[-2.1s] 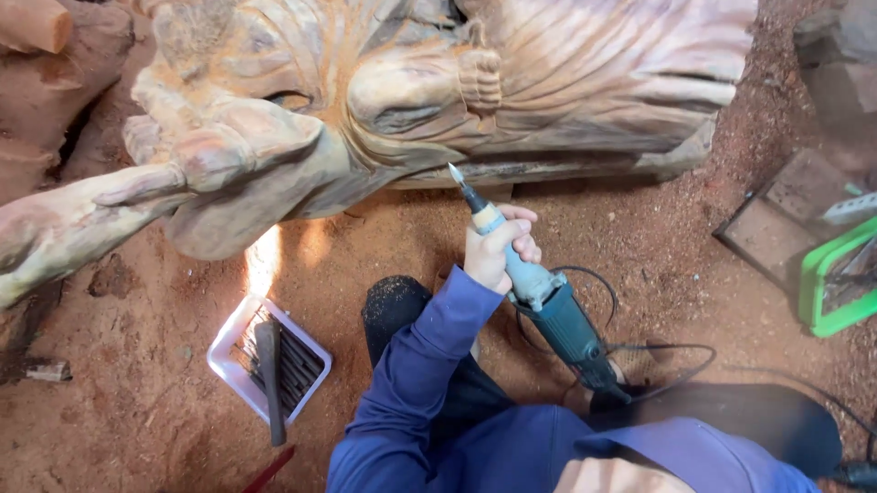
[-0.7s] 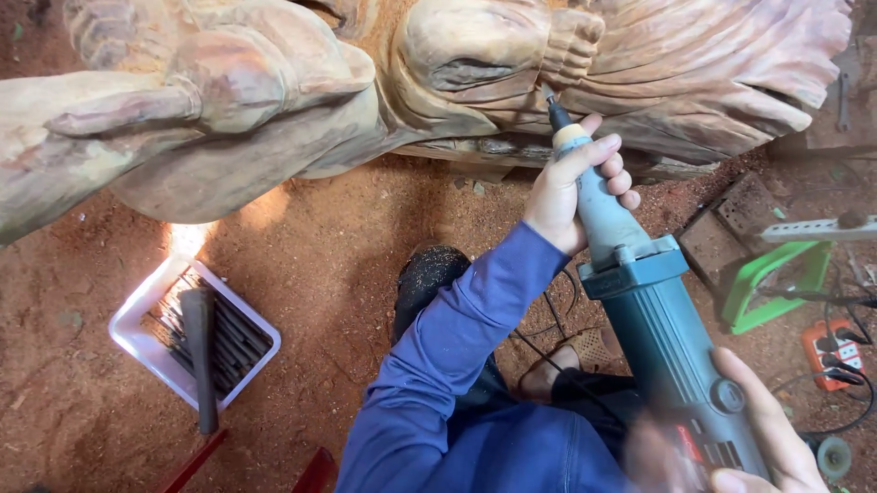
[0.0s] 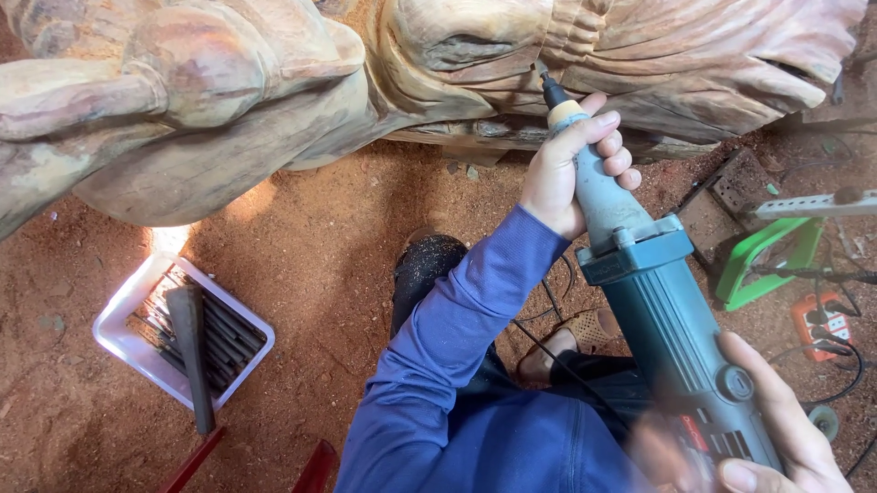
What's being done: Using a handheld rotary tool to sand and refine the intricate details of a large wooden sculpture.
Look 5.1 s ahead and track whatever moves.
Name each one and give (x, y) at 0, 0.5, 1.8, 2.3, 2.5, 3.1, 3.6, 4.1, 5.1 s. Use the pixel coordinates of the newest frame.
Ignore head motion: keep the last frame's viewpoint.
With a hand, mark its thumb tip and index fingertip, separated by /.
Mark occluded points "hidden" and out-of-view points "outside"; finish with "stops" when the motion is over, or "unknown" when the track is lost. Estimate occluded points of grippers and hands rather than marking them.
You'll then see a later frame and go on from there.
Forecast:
teal and grey rotary grinder: (639, 266) (638, 266) (638, 265) (644, 262) (651, 269) (653, 256) (656, 264) (653, 269) (635, 274)
left hand: (610, 119)/(605, 93) (608, 121)/(605, 92) (607, 124)/(603, 92) (611, 117)/(605, 94) (623, 122)/(606, 92) (619, 113)/(602, 100) (624, 121)/(601, 94) (625, 132)/(603, 95) (617, 135)/(605, 94)
right hand: (726, 461)/(721, 339) (726, 461)/(725, 340) (735, 436)/(724, 361) (741, 461)/(743, 334) (748, 465)/(752, 342) (759, 445)/(753, 321) (756, 446)/(753, 326) (756, 456)/(749, 336) (700, 459)/(715, 345)

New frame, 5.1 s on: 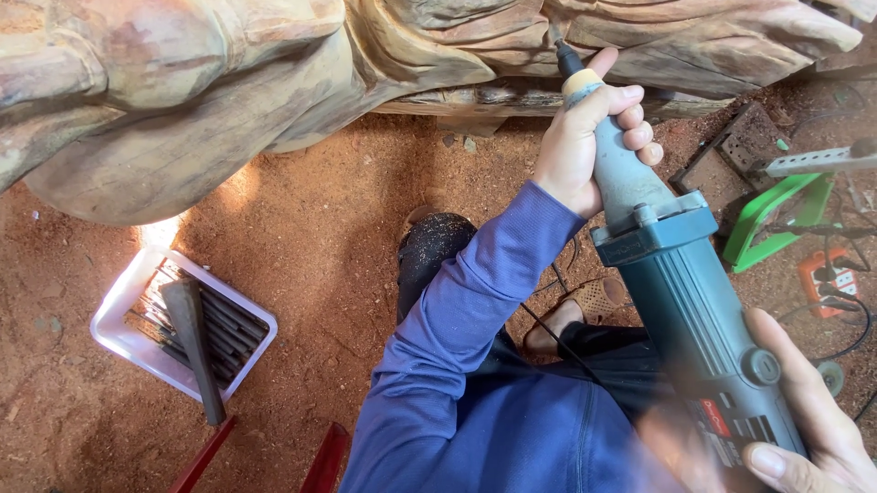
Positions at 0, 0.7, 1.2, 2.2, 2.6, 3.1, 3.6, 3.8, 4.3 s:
teal and grey rotary grinder: (660, 246) (656, 247) (657, 246) (696, 222) (693, 214) (693, 216) (691, 220) (689, 221) (696, 220)
left hand: (635, 92)/(617, 46) (631, 93)/(615, 45) (627, 97)/(614, 47) (658, 81)/(640, 73) (656, 72)/(647, 82) (654, 76)/(645, 79) (644, 85)/(637, 66) stops
right hand: (753, 454)/(755, 321) (747, 458)/(749, 324) (751, 442)/(752, 309) (775, 370)/(780, 269) (774, 364)/(777, 263) (777, 371)/(776, 264) (775, 378)/(778, 273) (779, 378)/(778, 273) (796, 378)/(790, 272)

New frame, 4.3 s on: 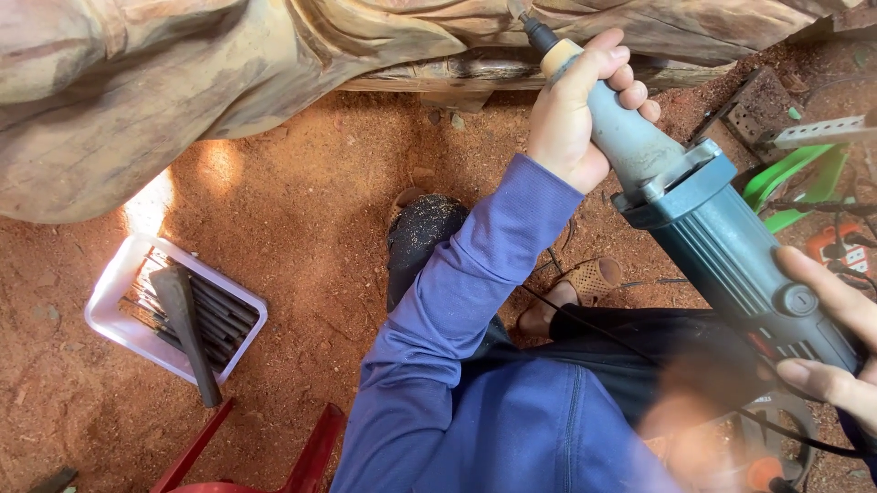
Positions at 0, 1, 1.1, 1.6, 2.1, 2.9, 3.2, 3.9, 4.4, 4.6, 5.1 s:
teal and grey rotary grinder: (682, 200) (688, 196) (690, 193) (628, 233) (604, 202) (557, 193) (552, 185) (554, 180) (564, 182) (566, 196) (531, 223)
left hand: (621, 52)/(620, 28) (630, 46)/(620, 32) (638, 39)/(621, 41) (658, 118)/(656, 106) (615, 103)/(612, 72) (582, 123)/(556, 96) (569, 112)/(553, 88) (566, 111)/(554, 82) (586, 112)/(557, 88) (610, 137)/(605, 125) (571, 158)/(576, 149)
right hand: (784, 368)/(784, 255) (785, 353)/(790, 245) (785, 350)/(792, 242) (639, 344)/(672, 252) (608, 288)/(637, 218) (542, 260)/(561, 222) (544, 250)/(562, 213) (545, 245)/(561, 210) (547, 244)/(568, 209) (536, 259)/(558, 220) (518, 284)/(524, 260)

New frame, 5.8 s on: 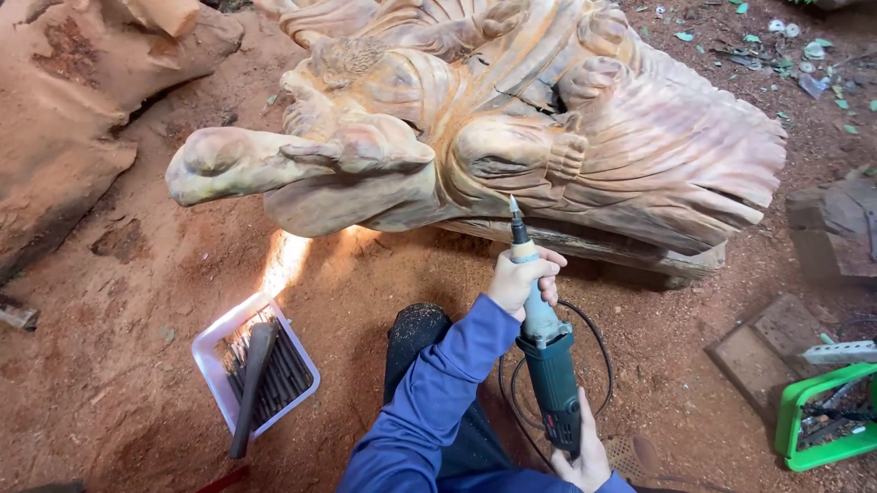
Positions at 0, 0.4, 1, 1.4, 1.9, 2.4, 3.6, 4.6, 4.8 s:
teal and grey rotary grinder: (545, 342) (544, 345) (571, 384) (585, 395) (590, 398) (589, 399) (606, 410) (754, 378) (784, 371)
left hand: (558, 269)/(563, 265) (559, 274)/(563, 272) (615, 334)/(623, 330) (639, 357)/(647, 352) (643, 365)/(649, 363) (643, 367)/(648, 365) (670, 389)/(678, 377) (769, 271)/(774, 266) (760, 257)/(767, 252)
right hand: (558, 446)/(585, 389) (554, 448)/(576, 387) (553, 434)/(541, 402) (566, 439)/(554, 401) (570, 438)/(554, 400) (569, 436)/(553, 399) (582, 447)/(567, 406) outside/(812, 473) outside/(864, 437)

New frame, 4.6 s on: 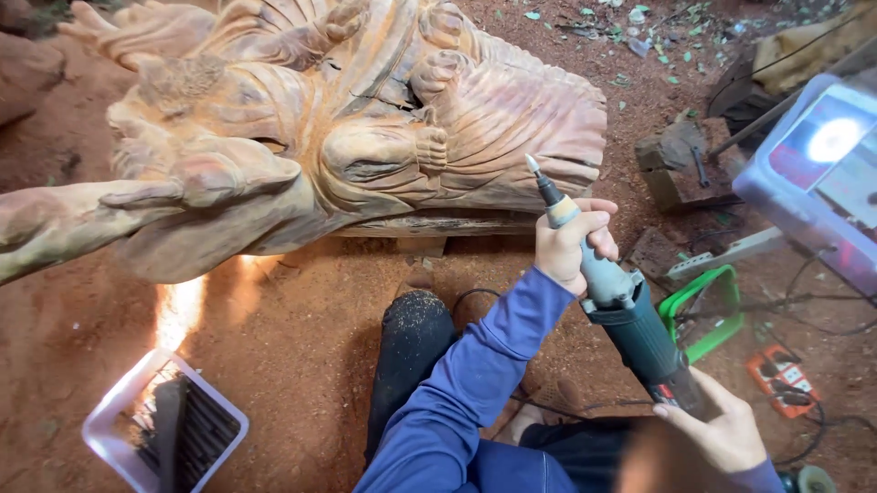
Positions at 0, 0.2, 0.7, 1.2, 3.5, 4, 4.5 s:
teal and grey rotary grinder: (621, 305) (638, 294) (660, 244) (650, 239) (689, 234) (692, 236) (691, 274)
left hand: (606, 217)/(610, 211) (598, 206)/(603, 201) (579, 187)/(595, 164) (575, 182)/(572, 189) (616, 173)/(618, 158) (619, 171)/(617, 156) (626, 200)/(628, 182)
right hand: (662, 410)/(679, 367) (726, 413)/(704, 328) (781, 331)/(748, 262) (767, 331)/(737, 260) unknown

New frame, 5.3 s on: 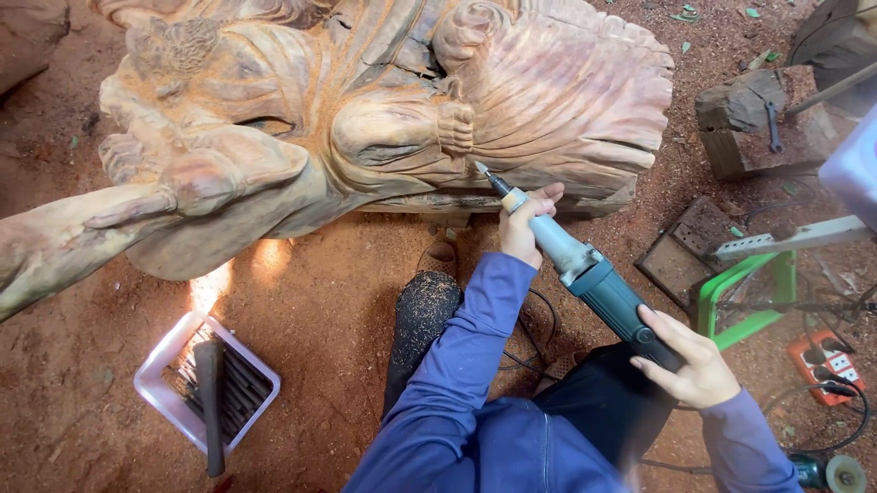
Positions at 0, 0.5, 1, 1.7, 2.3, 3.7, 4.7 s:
teal and grey rotary grinder: (589, 275) (610, 285) (633, 290) (657, 299) (622, 282) (603, 275) (607, 310)
left hand: (550, 205)/(556, 191) (578, 209)/(578, 193) (609, 212)/(608, 197) (656, 218)/(648, 204) (607, 219)/(606, 207) (598, 202)/(596, 190) (629, 229)/(639, 217)
right hand: (637, 363)/(644, 312) (649, 376)/(663, 324) (664, 382)/(683, 331) (664, 386)/(699, 336) (637, 348)/(657, 297) (617, 345)/(640, 294) (617, 399)/(641, 326)

